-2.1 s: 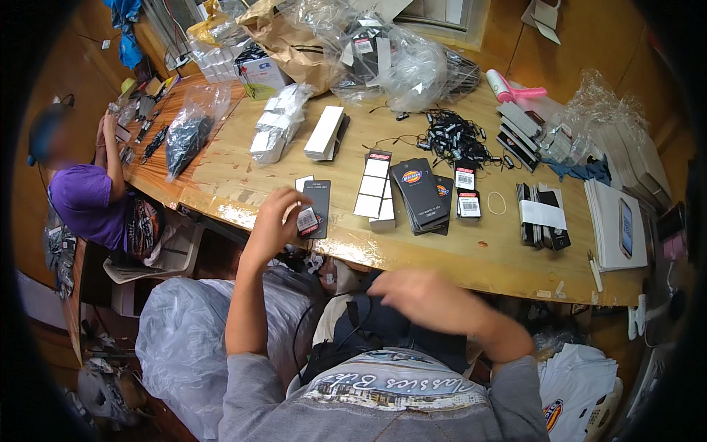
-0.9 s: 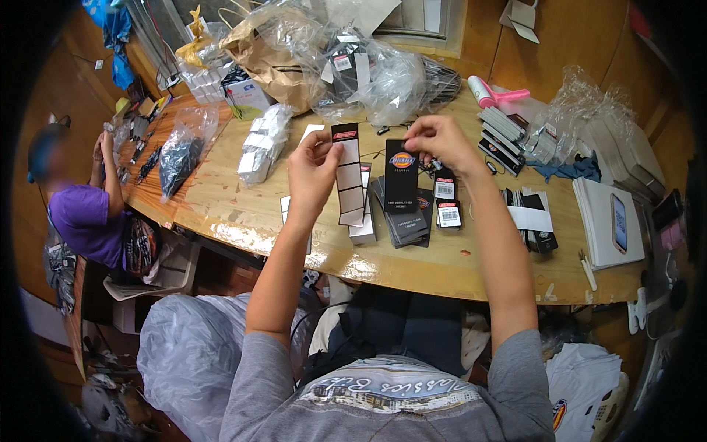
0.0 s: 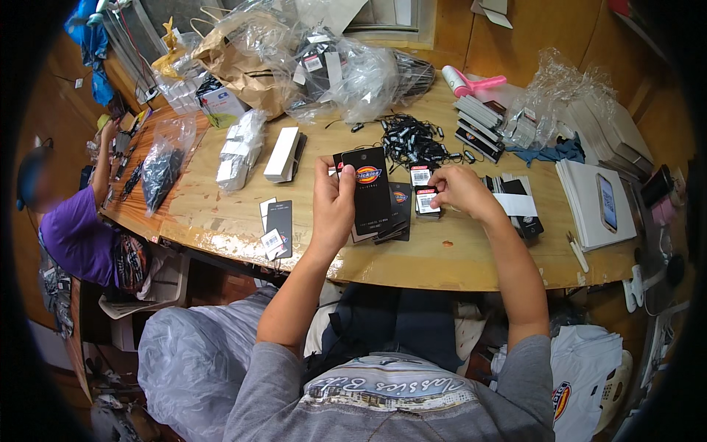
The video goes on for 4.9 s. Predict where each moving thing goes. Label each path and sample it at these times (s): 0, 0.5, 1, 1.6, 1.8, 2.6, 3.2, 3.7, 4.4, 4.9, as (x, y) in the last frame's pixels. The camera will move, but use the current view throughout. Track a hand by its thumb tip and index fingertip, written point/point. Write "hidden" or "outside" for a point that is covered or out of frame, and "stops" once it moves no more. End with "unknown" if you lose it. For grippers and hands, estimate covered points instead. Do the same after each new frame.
black Dickies hang tag: (370, 190) (407, 185) (387, 191) (429, 207) (456, 207) (415, 256) (401, 226) (407, 228) (416, 232) (427, 230)
long white tag with red top: (353, 199) (382, 184) (363, 194) hidden hidden hidden hidden (414, 250) hidden hidden
small barcode tag: (426, 201) (414, 166) (385, 172) (437, 195) (465, 192) (422, 245) (417, 221) (422, 225) (429, 230) hidden
black string fastener: hidden hidden (466, 153) (468, 118) (468, 139) (574, 123) (430, 255) (435, 265) (435, 261) (438, 255)
left hand: (351, 165)/(347, 163) (395, 162)/(384, 155) (381, 167)/(378, 156) (433, 188)/(433, 178) (465, 187)/(466, 179) (421, 241)/(422, 233) (415, 229)/(413, 210) (406, 247)/(426, 230) (411, 240)/(420, 221) (401, 232)/(415, 207)
right hand: (434, 206)/(437, 186) (423, 154)/(428, 144) (466, 145)/(463, 144) (474, 126)/(468, 120) (467, 142)/(459, 141) (583, 131)/(579, 121) (433, 230)/(435, 229) (436, 233)/(439, 235) (439, 234)/(445, 233) (445, 234)/(453, 232)

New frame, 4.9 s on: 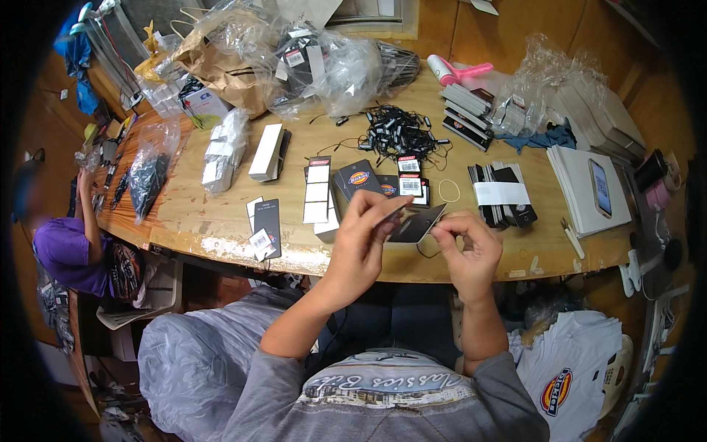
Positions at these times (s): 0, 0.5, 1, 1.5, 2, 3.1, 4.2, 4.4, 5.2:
black Dickies hang tag: (415, 224) (415, 228) (419, 240) (424, 241) (418, 248) (407, 268) (391, 287) (329, 319) (239, 228)
long white tag with red top: hidden hidden (392, 259) (395, 239) hidden hidden hidden (326, 312) (255, 247)
black string fastener: (428, 249) (422, 245) (424, 250) (444, 240) (451, 240) (438, 239) (418, 269) (390, 280) hidden
left hand: (389, 226)/(402, 201) (395, 233)/(418, 211) (411, 245)/(415, 232) (384, 219)/(381, 222) (404, 232)/(411, 228) (423, 243)/(422, 225) (406, 283)/(424, 239) (352, 308)/(373, 279) (281, 211)/(275, 184)
right hand: (435, 227)/(442, 225) (424, 233)/(432, 230) (423, 242)/(430, 238) (451, 237)/(452, 233) (459, 241)/(454, 227) (448, 235)/(440, 228) (428, 263)/(422, 260) (401, 276)/(392, 267) (394, 175)/(388, 159)

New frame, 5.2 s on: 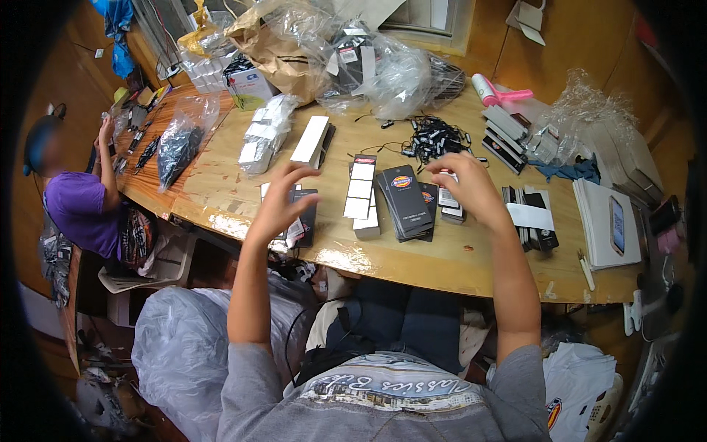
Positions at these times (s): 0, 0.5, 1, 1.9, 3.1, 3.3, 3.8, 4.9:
long white tag with red top: (296, 232) (268, 200) stops
black Dickies hang tag: (405, 198) (405, 194) (411, 176) (405, 179) (476, 200) (474, 210) (446, 253) (414, 203)
long white tag with red top: (360, 186) (359, 180) (391, 172) (385, 178) (466, 213) (465, 220) (436, 265) hidden
small barcode tag: hidden hidden (448, 175) (453, 179) (480, 187) (479, 195) (450, 245) (436, 204)
black string fastener: hidden hidden hidden hidden (479, 147) (490, 136) (525, 118) (446, 244)
left hand: (319, 202)/(317, 174) (360, 186)/(358, 145) (404, 154)/(401, 146) (394, 156)/(387, 152) (478, 183)/(481, 174) (479, 192)/(481, 187) (451, 242)/(456, 233) (434, 207)/(414, 192)
right hand: (434, 183)/(430, 167) (407, 193)/(399, 162) (424, 141)/(423, 139) (462, 172)/(460, 163) (490, 140)/(485, 132) (497, 140)/(495, 133) (532, 132)/(531, 119) (465, 200)/(463, 190)

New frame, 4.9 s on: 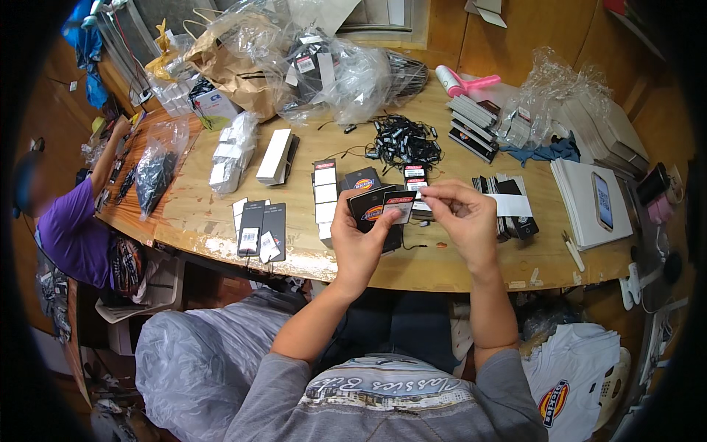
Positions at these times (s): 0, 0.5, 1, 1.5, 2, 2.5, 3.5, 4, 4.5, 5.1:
black Dickies hang tag: (373, 209) (386, 218) (389, 216) (407, 223) (400, 216) (414, 225) (432, 233) (427, 233) (383, 235) (387, 247)
small barcode tag: (398, 207) (404, 209) hidden hidden hidden hidden hidden hidden (387, 231) hidden
black string fastener: (413, 245) (414, 237) (420, 241) (423, 246) (420, 233) (422, 242) (426, 259) (429, 257) (417, 235) (435, 245)
left hand: (398, 210)/(376, 196) (397, 216)/(389, 202) (397, 217)/(392, 202) (401, 223)/(405, 209) (393, 228)/(395, 208) (401, 237)/(410, 214) (415, 239)/(421, 222) (418, 237)/(424, 221) (370, 210)/(368, 209) (386, 231)/(398, 224)
right hand: (430, 199)/(425, 189) (421, 208)/(423, 202) (422, 210)/(425, 207) (421, 210)/(426, 209) (422, 222)/(429, 219) (423, 221)/(432, 221) (437, 237)/(448, 231) (437, 226)/(444, 225) (423, 242)/(421, 235) (455, 245)/(449, 236)

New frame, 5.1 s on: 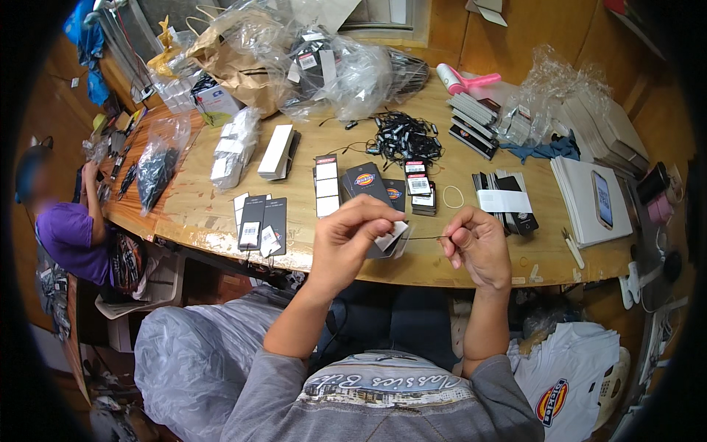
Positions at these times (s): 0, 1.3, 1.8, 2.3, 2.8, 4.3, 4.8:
black Dickies hang tag: (388, 240) hidden (395, 268) (328, 303) (237, 212) (242, 207) (242, 207)
long white tag with red top: (391, 235) hidden (396, 258) (322, 295) (226, 205) hidden (231, 200)
black string fastener: (435, 238) (438, 240) (428, 252) (374, 277) hidden hidden hidden
black Dickies hang tag: (367, 187) (367, 187) (367, 187) (367, 187) (367, 187) (402, 163) (373, 174)
long white tag with red top: (327, 186) (327, 186) (327, 186) (327, 186) (327, 186) (328, 180) (348, 190)
left hand: (387, 224)/(398, 216) (426, 247)/(423, 228) (430, 253)/(414, 209) (348, 304)/(367, 281) (223, 236)/(228, 227) (311, 152)/(304, 138) (360, 147)/(352, 138)
right hand: (455, 238)/(448, 230) (448, 232)/(444, 233) (437, 244)/(433, 244) (381, 273)/(378, 267) (302, 281)/(295, 275) (409, 130)/(408, 124) (400, 160)/(401, 147)

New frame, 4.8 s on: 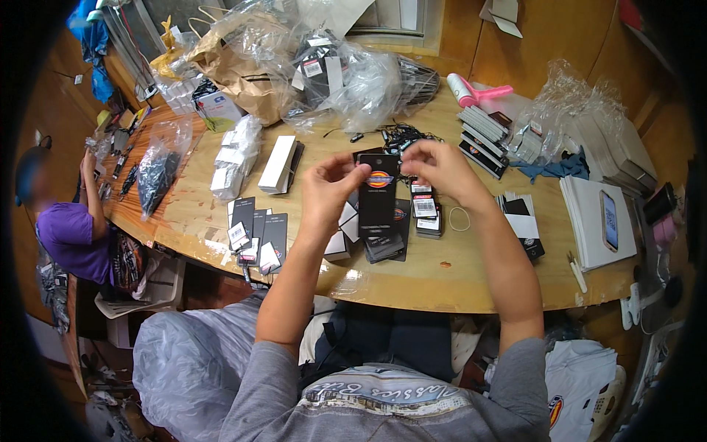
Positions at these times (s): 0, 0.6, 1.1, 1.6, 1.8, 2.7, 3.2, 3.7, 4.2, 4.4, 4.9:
black Dickies hang tag: (378, 196) (378, 185) (313, 176) (331, 194) (379, 194) (413, 255) (410, 249) (410, 242) (416, 244) (418, 245) (422, 243)
long white tag with red top: (350, 215) (356, 218) (290, 162) (336, 201) (356, 217) hidden hidden hidden (441, 242) (442, 242) (430, 252)
small barcode tag: (424, 206) (400, 163) (314, 153) (339, 173) (395, 172) (428, 239) (415, 224) (428, 235) hidden hidden hidden
black string fastener: hidden hidden (378, 165) (403, 115) (406, 125) (460, 195) (487, 213) (467, 249) (448, 280) (442, 269) (419, 287)
left hand: (365, 167)/(357, 155) (373, 151)/(370, 145) (300, 149)/(296, 141) (326, 163)/(324, 152) (384, 159)/(382, 148) (415, 226)/(415, 213) (399, 224)/(391, 215) (418, 242)/(416, 224) (424, 253)/(438, 241) (419, 255)/(432, 224) (417, 250)/(417, 228)
right hand: (406, 180)/(407, 165) (407, 158)/(412, 145) (380, 156)/(380, 153) (409, 122)/(409, 112) (419, 129)/(417, 116) (538, 164)/(527, 168) (487, 214)/(485, 198) (444, 238)/(451, 234) (448, 241)/(454, 239) (452, 239)/(457, 233) (441, 247)/(448, 243)

